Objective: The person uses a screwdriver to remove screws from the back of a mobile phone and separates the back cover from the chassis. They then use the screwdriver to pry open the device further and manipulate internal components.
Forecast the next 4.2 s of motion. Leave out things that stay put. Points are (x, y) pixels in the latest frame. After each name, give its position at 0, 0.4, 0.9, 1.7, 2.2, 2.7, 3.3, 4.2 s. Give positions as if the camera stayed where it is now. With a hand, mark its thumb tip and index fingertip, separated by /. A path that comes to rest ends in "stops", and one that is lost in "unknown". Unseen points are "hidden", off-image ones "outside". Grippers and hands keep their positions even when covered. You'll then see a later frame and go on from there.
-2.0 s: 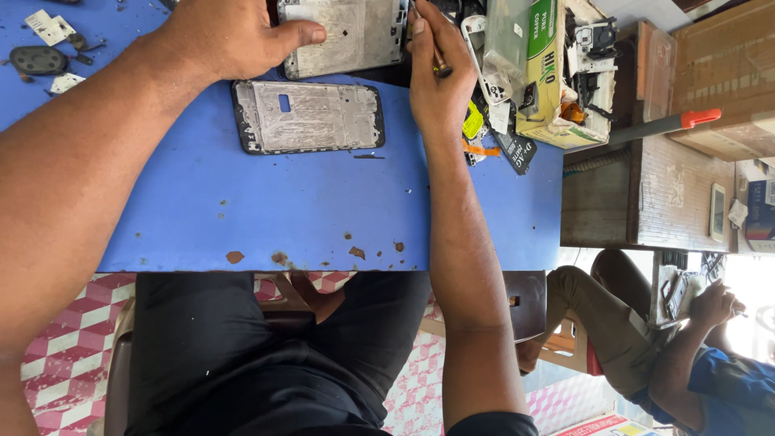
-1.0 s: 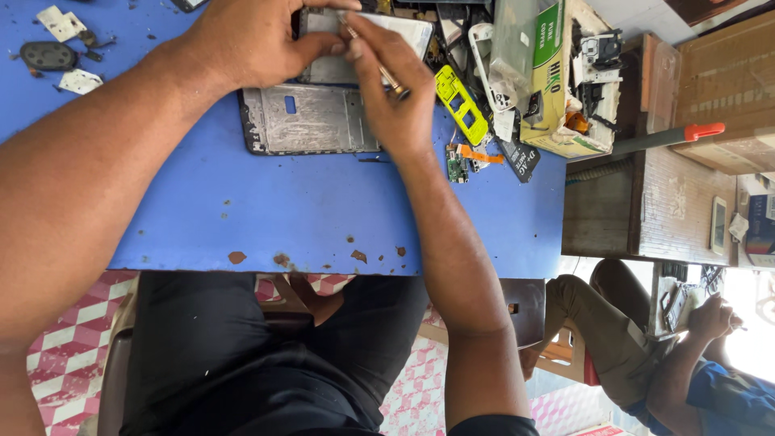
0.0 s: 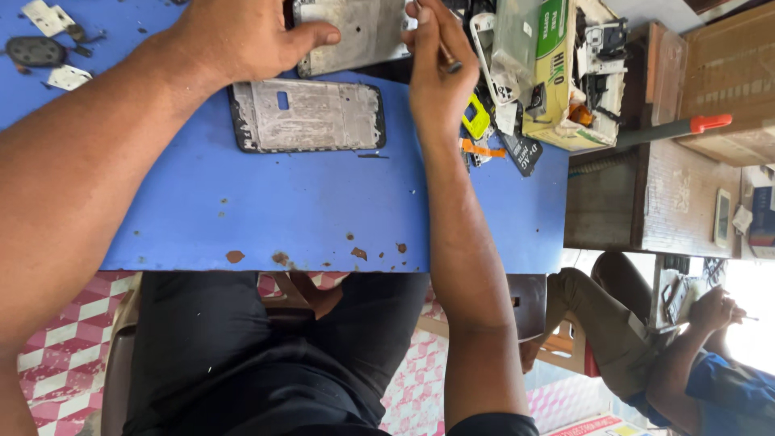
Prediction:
precision screwdriver: (443, 51) (362, 70) (448, 50) (458, 46) (438, 56) (421, 62) (349, 77) (449, 61)
silver phone chassis plate: (355, 31) (368, 43) (354, 37) (356, 37) (345, 17) (346, 20) (354, 26) hidden
left hand: (329, 43)/(315, 11) (328, 45)/(342, 9) (333, 50)/(326, 8) (337, 47)/(331, 4) (319, 26)/(291, 1) (314, 27)/outside (301, 12)/(284, 19) unknown
right hand: (427, 17)/outside (334, 50)/(330, 18) (435, 20)/outside (448, 22)/(436, 7) (417, 37)/(409, 36) (395, 45)/(384, 42) (314, 70)/(312, 60) (433, 39)/(433, 17)

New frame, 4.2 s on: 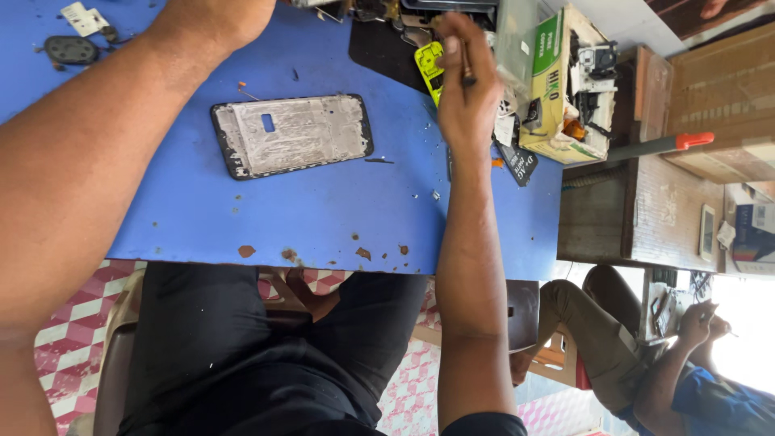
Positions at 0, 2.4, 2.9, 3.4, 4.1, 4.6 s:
precision screwdriver: (466, 63) (481, 93) (423, 95) (552, 64) (462, 187) (432, 179)
black-rimmed phone frame with cutout: (292, 136) (445, 103) (347, 95) (357, 76) (342, 119) (352, 133)
right hand: (452, 40)/(453, 19) (483, 151)/(469, 47) (408, 126)/(417, 68) (531, 52)/(552, 31) (448, 167)/(451, 155) (413, 174)/(434, 139)

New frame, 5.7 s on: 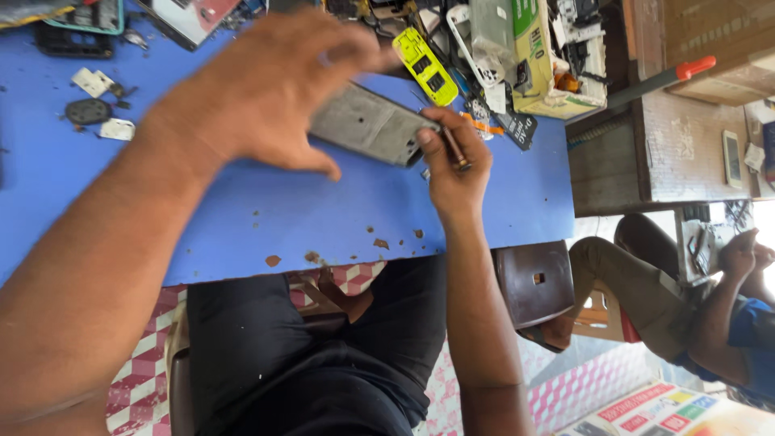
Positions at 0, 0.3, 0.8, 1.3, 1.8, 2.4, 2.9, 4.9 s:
precision screwdriver: (453, 145) (435, 104) (436, 107) (422, 101) (428, 109) outside outside hidden
black-rimmed phone frame with cutout: (361, 121) (352, 82) (353, 80) (349, 77) (345, 79) outside hidden hidden
left hand: (332, 165)/(389, 62) (307, 92)/(333, 31) (315, 89)/(330, 30) (306, 93)/(333, 28) (300, 86)/(321, 27) (264, 3)/outside (271, 17)/outside (309, 64)/(304, 50)
right hand: (420, 130)/(426, 118) (401, 104)/(430, 61) (398, 98)/(415, 69) (395, 97)/(418, 61) (394, 97)/(406, 81) outside outside unknown

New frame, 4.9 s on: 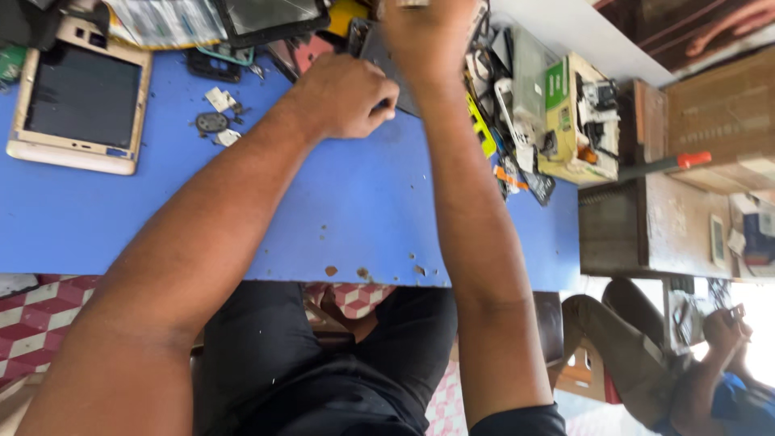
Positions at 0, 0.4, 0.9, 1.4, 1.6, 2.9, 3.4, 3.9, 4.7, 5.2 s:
precision screwdriver: hidden hidden (478, 113) (483, 97) (441, 129) (465, 253) (459, 253) (463, 246) (465, 245) (472, 240)
gray tablet back cover: hidden (442, 48) (414, 63) hidden hidden (431, 208) (464, 215) (471, 226) stops
black tablet panel: (390, 67) (417, 110) (417, 110) (427, 59) (405, 57) hidden hidden hidden hidden hidden
left hand: (388, 114)/(386, 103) (393, 107)/(390, 38) (391, 109)/(390, 58) (363, 47)/(348, 21) (354, 44)/(341, 16) (380, 223)/(396, 194) (400, 224)/(416, 187) (419, 229)/(443, 186) (414, 219)/(424, 196) (416, 226)/(432, 182)

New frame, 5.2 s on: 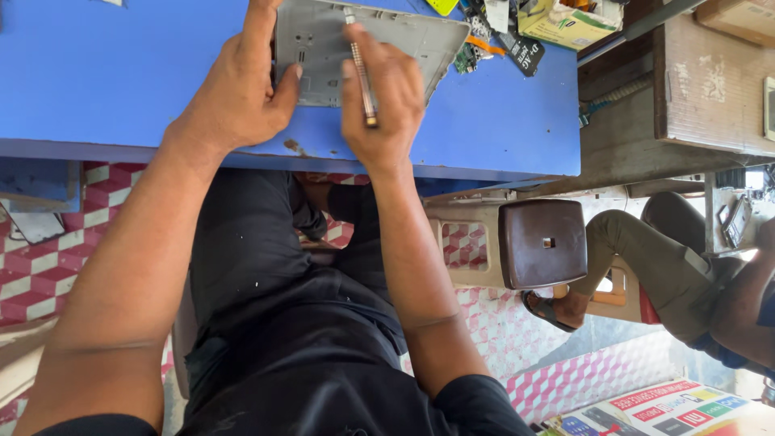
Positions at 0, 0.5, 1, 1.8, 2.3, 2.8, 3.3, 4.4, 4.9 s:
precision screwdriver: (361, 75) (381, 78) (408, 76) (365, 102) (351, 85) (359, 75) (357, 88) (369, 87) (357, 83)
gray tablet back cover: (363, 55) (364, 45) (373, 58) (364, 45) (376, 47) (382, 42) (363, 52) (374, 58) hidden
left hand: (297, 71)/outside (298, 64)/outside (303, 83)/outside (300, 73)/outside (304, 73)/outside (311, 68)/outside (307, 56)/(300, 25) (317, 57)/(310, 30) unknown
right hand: (366, 64)/(373, 34) (374, 61)/(384, 27) (390, 67)/(399, 38) (346, 85)/(336, 64) (344, 76)/(344, 41) (350, 68)/(347, 40) (346, 75)/(338, 53) (353, 78)/(346, 63) unknown

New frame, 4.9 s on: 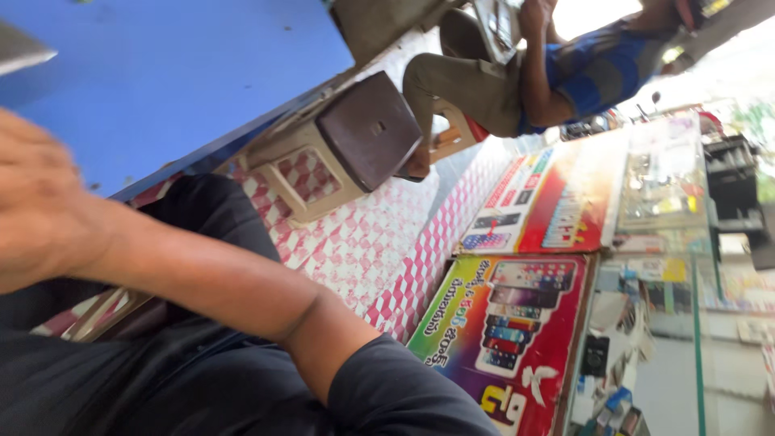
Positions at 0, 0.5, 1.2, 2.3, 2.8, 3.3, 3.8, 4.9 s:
precision screwdriver: outside outside outside outside outside (60, 179) outside outside

